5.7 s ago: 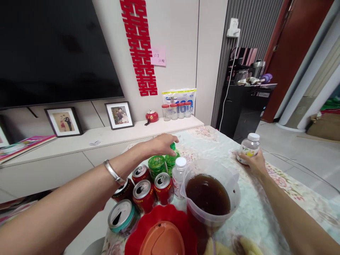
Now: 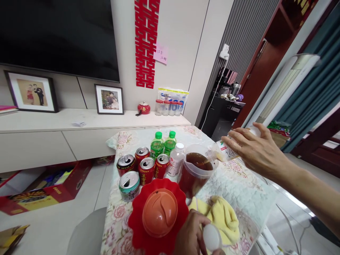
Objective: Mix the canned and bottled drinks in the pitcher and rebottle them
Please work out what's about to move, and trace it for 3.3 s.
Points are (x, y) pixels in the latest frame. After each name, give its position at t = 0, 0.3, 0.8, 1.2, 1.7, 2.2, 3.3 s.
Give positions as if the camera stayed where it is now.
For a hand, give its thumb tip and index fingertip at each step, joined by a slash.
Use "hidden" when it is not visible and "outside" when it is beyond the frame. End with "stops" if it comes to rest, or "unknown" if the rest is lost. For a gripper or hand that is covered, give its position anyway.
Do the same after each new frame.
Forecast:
clear bottle with white and yellow label: (234, 147) (234, 147) (234, 149) (240, 175) (219, 220) (222, 241) (201, 221)
white bottle cap: (211, 237) (202, 222) (193, 211) (183, 191) (189, 197) (193, 206) (200, 187)
left hand: outside/(210, 230) (207, 237)/(201, 215) (200, 220)/(196, 204) (189, 197)/(184, 185) (198, 204)/(194, 189) (197, 213)/(200, 192) (210, 231)/(214, 187)
right hand: (248, 144)/(225, 140) (241, 142)/(224, 140) (244, 145)/(225, 142) (239, 192)/(228, 164) outside/(206, 217) outside/(210, 245) outside/(181, 202)

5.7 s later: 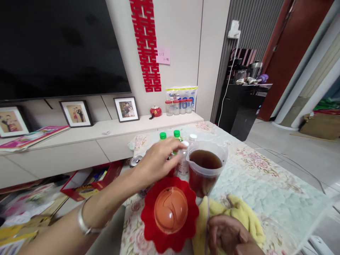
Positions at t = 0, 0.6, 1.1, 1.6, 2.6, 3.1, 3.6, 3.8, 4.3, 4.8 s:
orange pitcher lid: (171, 210) (166, 211) (166, 207) (174, 214) (194, 219) (209, 150) (203, 152) (203, 153) stops
left hand: (181, 154)/(187, 150) (151, 230)/(160, 221) (142, 225)/(145, 202) (159, 211)/(168, 191) (184, 239)/(178, 198) (189, 182)/(188, 163) (203, 187)/(190, 159) (201, 190)/(190, 161) (199, 190)/(192, 163) (199, 191)/(191, 163)

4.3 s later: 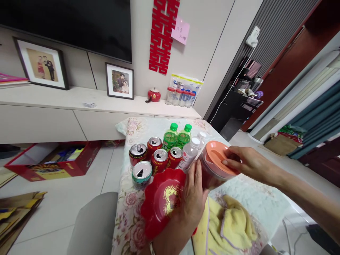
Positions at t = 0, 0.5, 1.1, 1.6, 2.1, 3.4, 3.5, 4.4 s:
left hand: (202, 190)/(199, 162) (202, 190)/(199, 162) (202, 191)/(199, 163) (202, 191)/(199, 163) (196, 193)/(197, 168) (155, 243)/outside (156, 238)/outside (191, 234)/(187, 247)
right hand: (222, 160)/(229, 163) (224, 156)/(224, 161) (225, 155)/(219, 158) (225, 155)/(220, 157) (234, 158)/(223, 156) (221, 232)/(213, 245) (219, 231)/(210, 244) (206, 223)/(200, 230)

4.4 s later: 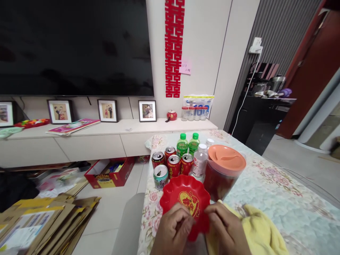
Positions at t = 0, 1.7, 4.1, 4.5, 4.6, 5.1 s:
clear bottle with white and yellow label: (209, 145) (215, 121) (184, 197) (184, 197) (184, 197) (187, 195)
white bottle cap: (210, 141) (210, 141) (210, 141) (210, 141) (210, 141) (191, 179)
left hand: (193, 215)/(194, 232) (211, 117)/(216, 112) unknown
right hand: (209, 211)/(207, 222) (242, 203)/(234, 206) (213, 213)/(211, 203) (209, 213)/(206, 205) (209, 212)/(206, 204) (183, 179)/(191, 174)

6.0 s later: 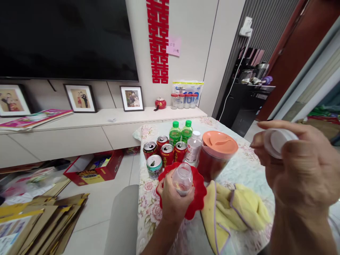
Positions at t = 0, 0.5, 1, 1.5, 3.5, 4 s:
clear bottle with white and yellow label: (182, 181) (182, 181) (182, 181) (183, 176) (187, 166) (188, 167)
white bottle cap: (219, 174) (233, 177) (227, 180) (225, 180) hidden hidden
orange pitcher lid: (219, 142) (219, 142) (219, 142) (219, 142) (231, 143) (229, 146)
left hand: (188, 186)/(177, 171) (188, 185)/(175, 172) (189, 185)/(176, 172) (192, 181)/(180, 165) (187, 179)/(183, 158) (186, 181)/(183, 160)

